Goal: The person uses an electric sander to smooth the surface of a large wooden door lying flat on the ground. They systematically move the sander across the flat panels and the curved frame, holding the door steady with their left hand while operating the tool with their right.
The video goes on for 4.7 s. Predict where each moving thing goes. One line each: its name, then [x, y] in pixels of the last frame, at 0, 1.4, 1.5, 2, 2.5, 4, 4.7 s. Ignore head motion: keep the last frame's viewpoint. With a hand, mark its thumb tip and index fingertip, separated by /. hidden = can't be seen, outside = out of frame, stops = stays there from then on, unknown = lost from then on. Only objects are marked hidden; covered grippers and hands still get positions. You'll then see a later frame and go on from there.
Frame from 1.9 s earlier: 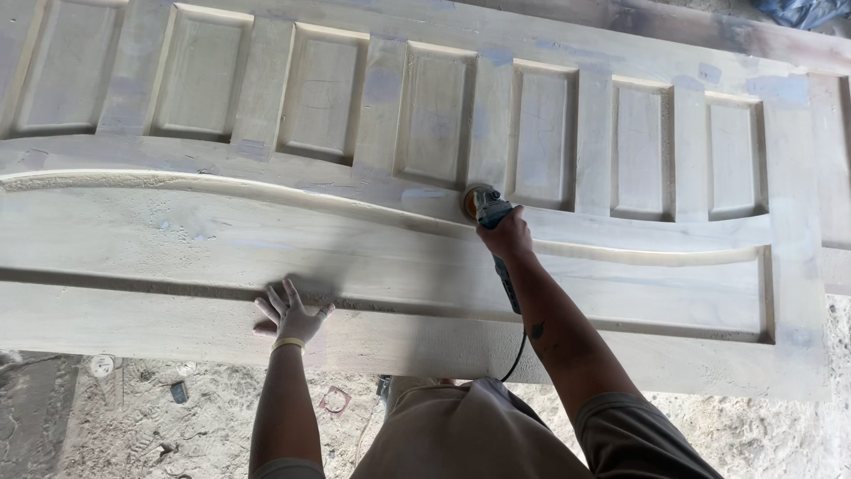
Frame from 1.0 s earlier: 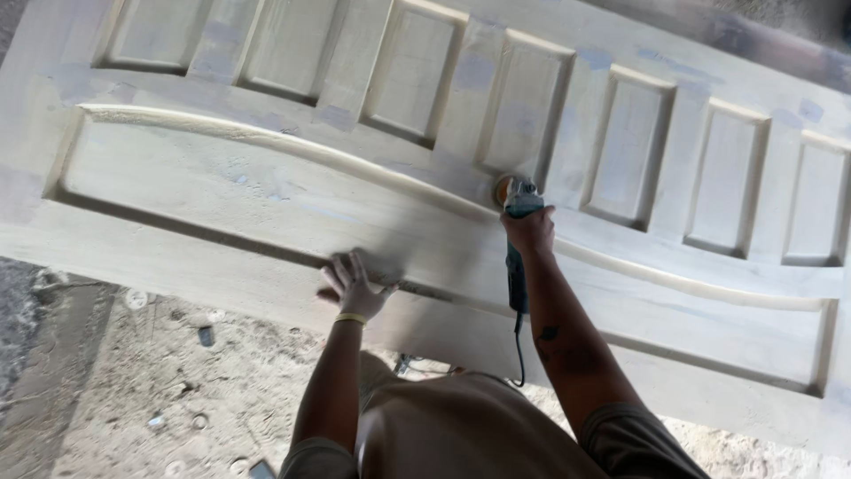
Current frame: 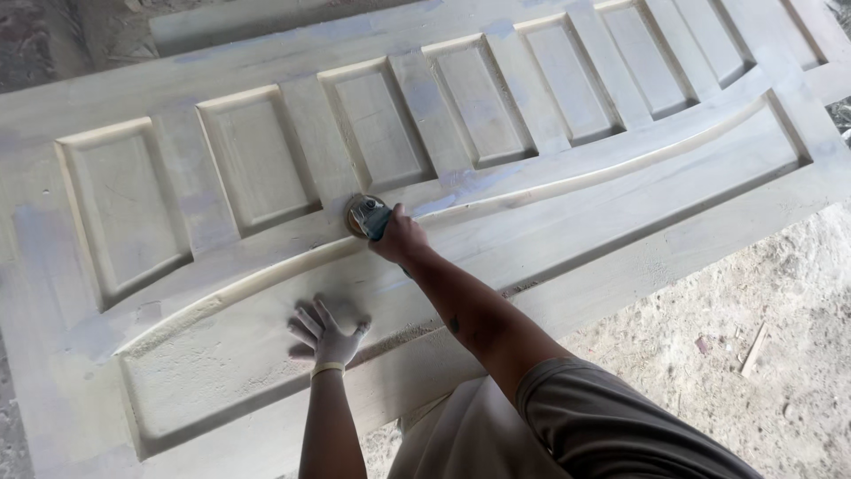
teal corded electric sander: [379, 228] [519, 205] [500, 211] [429, 215] [482, 208] [568, 192] [465, 225]
left hand: [370, 322]/[312, 297] [362, 306]/[294, 294] [362, 305]/[294, 293] [363, 307]/[294, 294] [364, 308]/[296, 292] [441, 288]/[387, 258] [405, 284]/[364, 252]
right hand: [373, 242]/[397, 211] [503, 199]/[544, 194] [483, 207]/[523, 197] [415, 224]/[449, 193] [464, 208]/[503, 192] [554, 193]/[593, 176] [450, 233]/[481, 205]

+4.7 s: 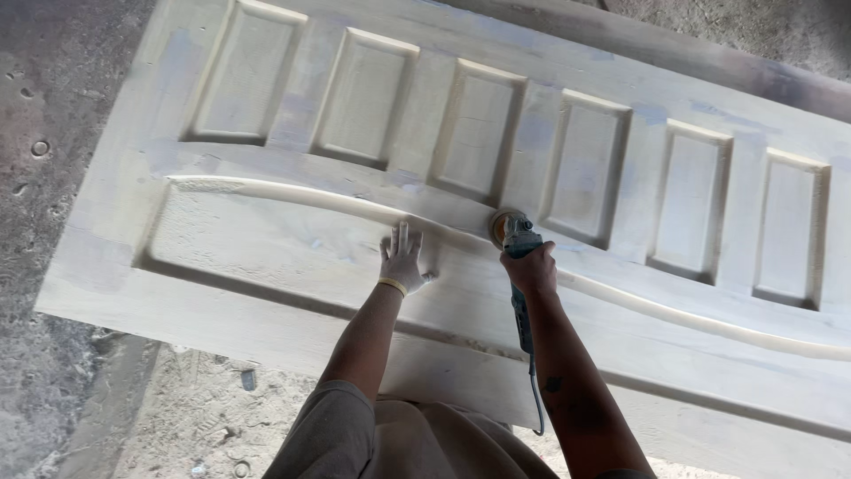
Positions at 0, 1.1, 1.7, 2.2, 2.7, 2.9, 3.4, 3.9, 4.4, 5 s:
teal corded electric sander: [520, 257] [398, 219] [440, 220] [400, 217] [309, 186] [322, 183] [412, 203] [507, 248] [421, 215] [255, 169]
left hand: [436, 278]/[418, 231] [304, 251]/[260, 210] [304, 250]/[258, 205] [299, 249]/[256, 201] [293, 251]/[252, 199] [293, 250]/[248, 200] [294, 249]/[246, 198] [295, 248]/[265, 211] [374, 264]/[366, 243] [274, 206]/[273, 183]
right hand: [502, 256]/[545, 248] [379, 216]/[435, 201] [422, 212]/[477, 210] [379, 210]/[430, 205] [292, 188]/[334, 163] [310, 194]/[347, 171] [394, 204]/[437, 193] [493, 232]/[545, 242] [401, 210]/[453, 203] [231, 169]/[276, 155]

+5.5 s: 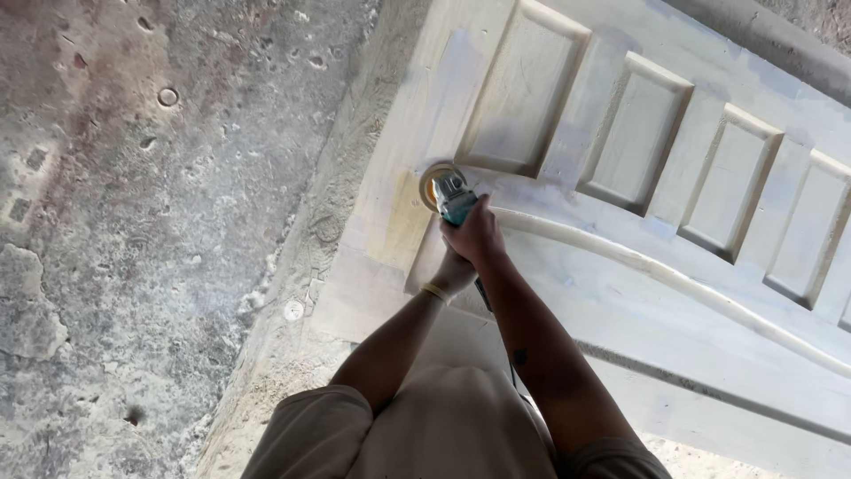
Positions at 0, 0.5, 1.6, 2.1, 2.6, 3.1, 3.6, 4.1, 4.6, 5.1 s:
teal corded electric sander: [456, 213] [505, 222] [450, 214] [477, 221] [480, 206] [541, 229] [607, 261] [625, 277] [487, 233] [426, 213]
left hand: [491, 249]/[480, 218] [533, 266]/[530, 237] [486, 253]/[476, 227] [498, 255]/[496, 230] [507, 242]/[500, 220] [563, 264]/[556, 241] [629, 299]/[619, 270] [631, 316]/[623, 280] [510, 269]/[497, 236] [457, 249]/[435, 214]
right hand: [442, 218]/[484, 196] [488, 228]/[528, 216] [436, 228]/[472, 206] [458, 218]/[510, 205] [472, 220]/[514, 193] [535, 241]/[571, 222] [596, 263]/[630, 254] [617, 269]/[652, 275] [471, 233]/[510, 218] [410, 225]/[450, 197]

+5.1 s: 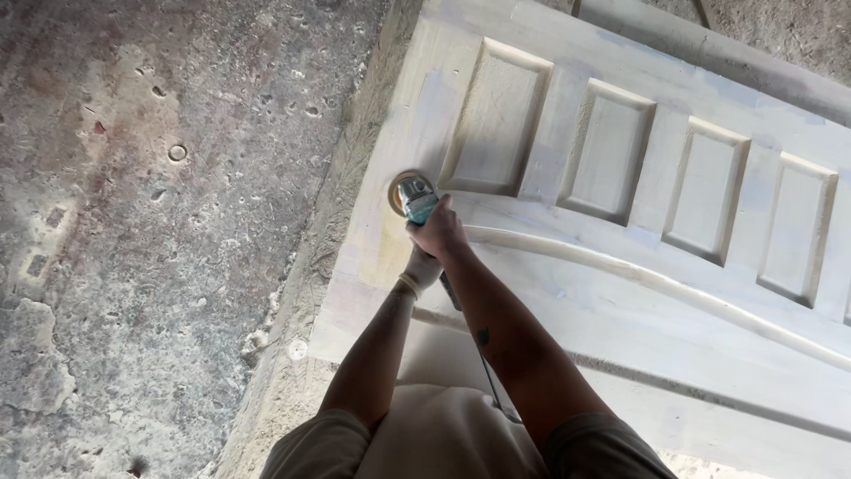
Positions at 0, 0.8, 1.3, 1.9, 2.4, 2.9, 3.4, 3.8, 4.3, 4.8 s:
teal corded electric sander: [423, 216] [525, 236] [501, 221] [587, 230] [548, 233] [625, 253] [576, 241] [572, 193] [587, 140] [565, 208]
left hand: [454, 248]/[432, 218] [533, 278]/[518, 243] [450, 233]/[427, 198] [458, 244]/[426, 198] [462, 224]/[418, 194] [467, 214]/[410, 193] [459, 199]/[395, 193] [471, 212]/[403, 198] [472, 213]/[404, 196] [468, 207]/[400, 191]
right hand: [408, 227]/[444, 200] [510, 231]/[548, 227] [486, 227]/[533, 205] [574, 226]/[613, 229] [535, 242]/[577, 223] [610, 264]/[643, 244] [571, 260]/[593, 225] [568, 216]/[586, 176] [573, 153]/[616, 121] [564, 230]/[579, 197]

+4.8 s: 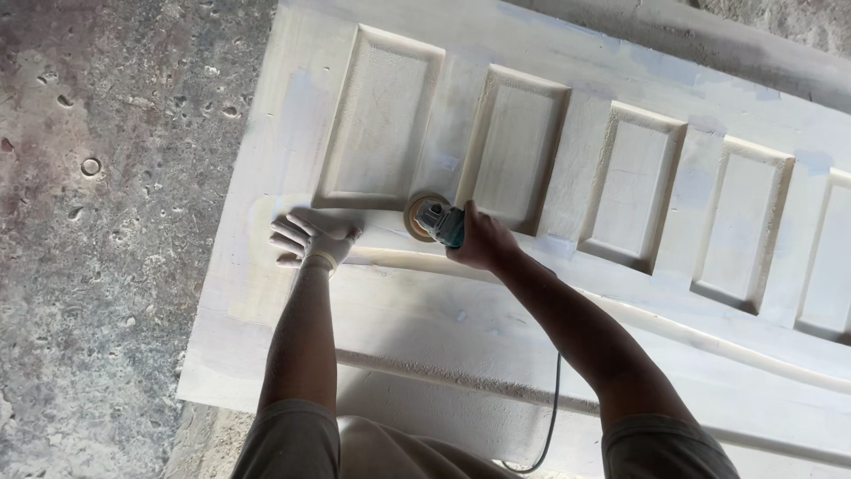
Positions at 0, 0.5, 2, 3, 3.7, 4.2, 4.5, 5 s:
teal corded electric sander: [452, 226] [489, 176] [483, 134] [514, 74] [535, 63] [520, 82] [484, 102] [457, 203]
left hand: [361, 227]/[285, 215] [362, 227]/[285, 213] [373, 232]/[289, 222] [383, 243]/[300, 231] [385, 245]/[301, 230] [386, 241]/[302, 232] [382, 233]/[298, 223] [373, 229]/[290, 221]
right hand: [451, 251]/[468, 212] [476, 192]/[510, 159] [472, 156]/[509, 115] [494, 85]/[542, 56] [514, 70]/[571, 44] [497, 91]/[545, 68] [468, 121]/[512, 85] [451, 230]/[483, 186]

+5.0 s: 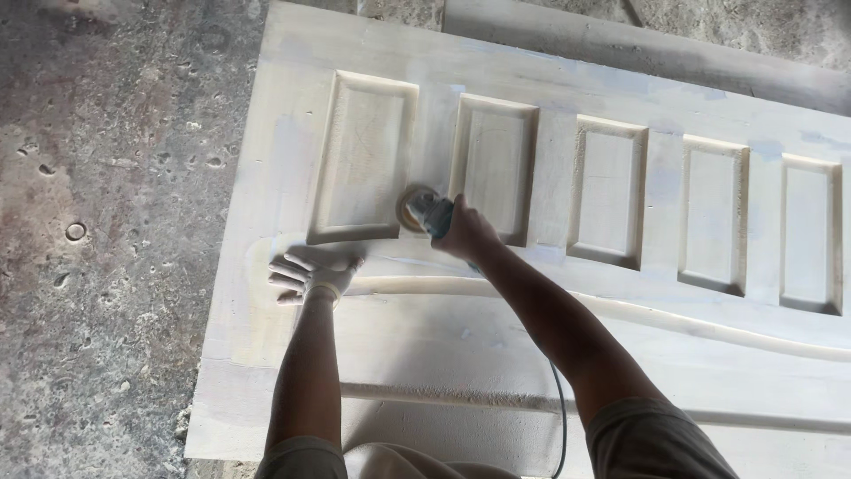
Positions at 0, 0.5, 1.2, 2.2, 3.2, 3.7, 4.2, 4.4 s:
teal corded electric sander: [439, 220] [473, 181] [454, 176] [561, 106] [561, 215] [580, 231] [579, 236] [576, 201]
left hand: [363, 254]/[282, 256] [366, 261]/[283, 255] [367, 260]/[287, 255] [370, 273]/[289, 270] [441, 239]/[408, 228] [480, 242]/[409, 223] stops
right hand: [437, 245]/[461, 200] [465, 201]/[495, 163] [446, 199]/[473, 158] [542, 115]/[590, 92] [551, 232]/[583, 203] [567, 249]/[597, 227] [573, 253]/[598, 229] [568, 220]/[597, 193]

